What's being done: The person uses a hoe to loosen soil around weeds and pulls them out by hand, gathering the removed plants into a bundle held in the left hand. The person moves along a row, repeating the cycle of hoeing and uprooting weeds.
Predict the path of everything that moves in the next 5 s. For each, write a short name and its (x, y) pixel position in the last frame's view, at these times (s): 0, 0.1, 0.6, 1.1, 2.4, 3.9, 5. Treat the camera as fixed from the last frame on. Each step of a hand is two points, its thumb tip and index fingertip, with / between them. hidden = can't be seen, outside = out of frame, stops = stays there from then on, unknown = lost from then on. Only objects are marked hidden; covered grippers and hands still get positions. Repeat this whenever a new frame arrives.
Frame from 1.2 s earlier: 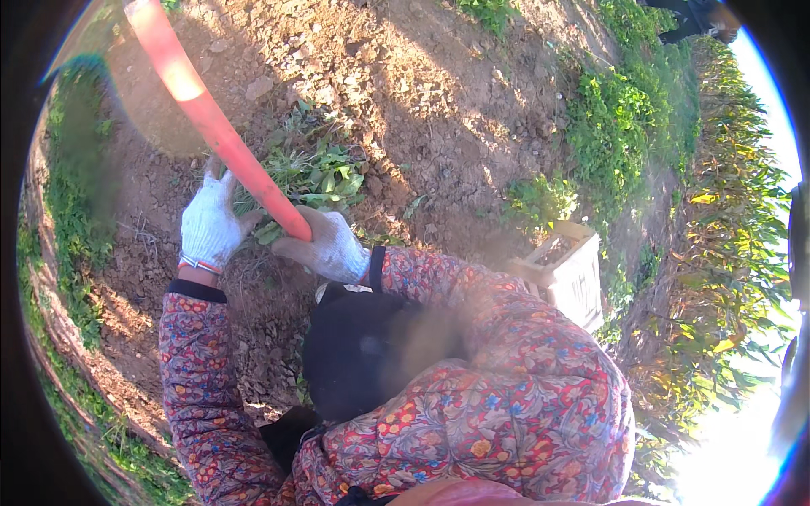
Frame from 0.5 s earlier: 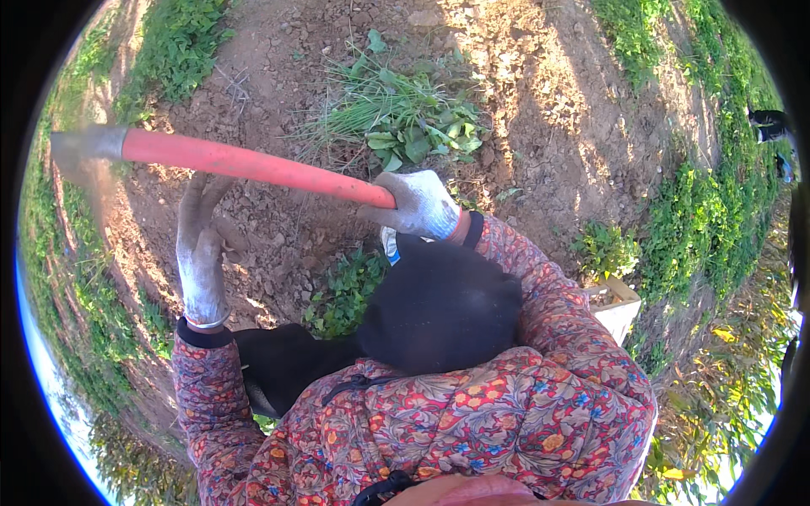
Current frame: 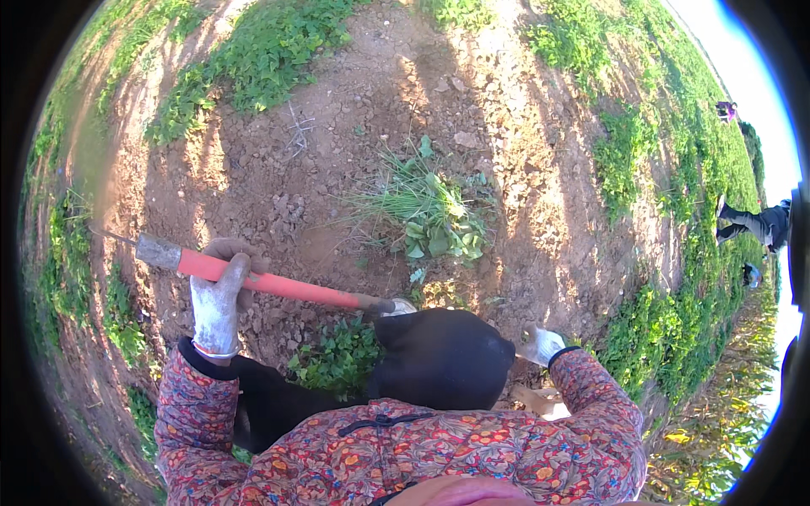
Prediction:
hoe with red handle: (240, 276) (226, 280) (202, 308) (169, 332) (155, 472) (232, 481) (120, 447)
cream plastic crate: (542, 402) (535, 404) hidden hidden (335, 469) stops
left hand: (243, 258)/(244, 252) (237, 264)/(235, 257) (203, 291)/(203, 283) (198, 319)/(194, 308) (152, 477)/(154, 465) outside (250, 401)/(250, 404)
right hand: (512, 352)/(528, 330) (531, 396)/(544, 382) (488, 346)/(500, 334) (461, 327)/(475, 318) (356, 235)/(354, 211) (213, 452)/(194, 426) (152, 448)/(156, 434)

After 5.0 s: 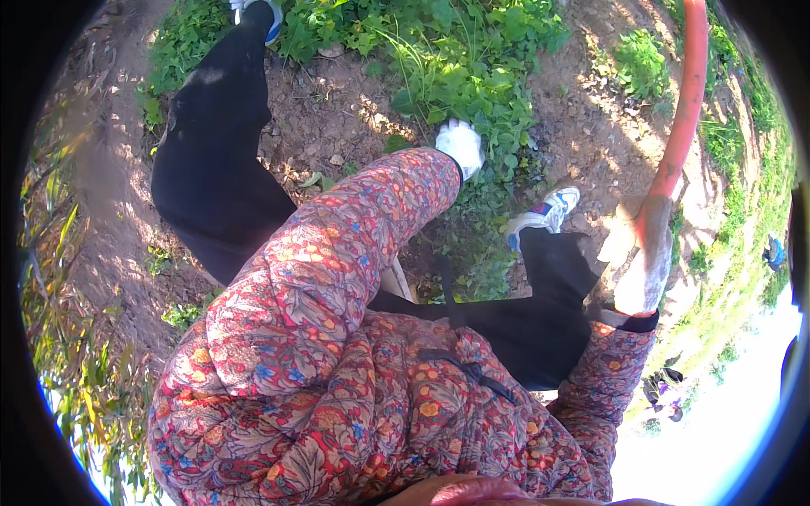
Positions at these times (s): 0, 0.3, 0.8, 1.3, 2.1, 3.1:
hoe with red handle: (692, 76) (677, 86) (676, 73) (668, 78) (547, 111) (580, 90)
small bunch of grassy weeds: hidden hidden hidden (389, 84) (329, 100) (352, 106)
left hand: (474, 151)/(465, 133) (425, 143)/(421, 123) (429, 114)/(419, 107) (371, 109)/(382, 96) (374, 100)/(369, 92) (416, 127)/(409, 117)
right hand: (638, 205)/(626, 203) (652, 198)/(620, 211) (643, 194)/(622, 199) (627, 197)/(615, 204) (592, 211)/(599, 238) (607, 201)/(608, 216)

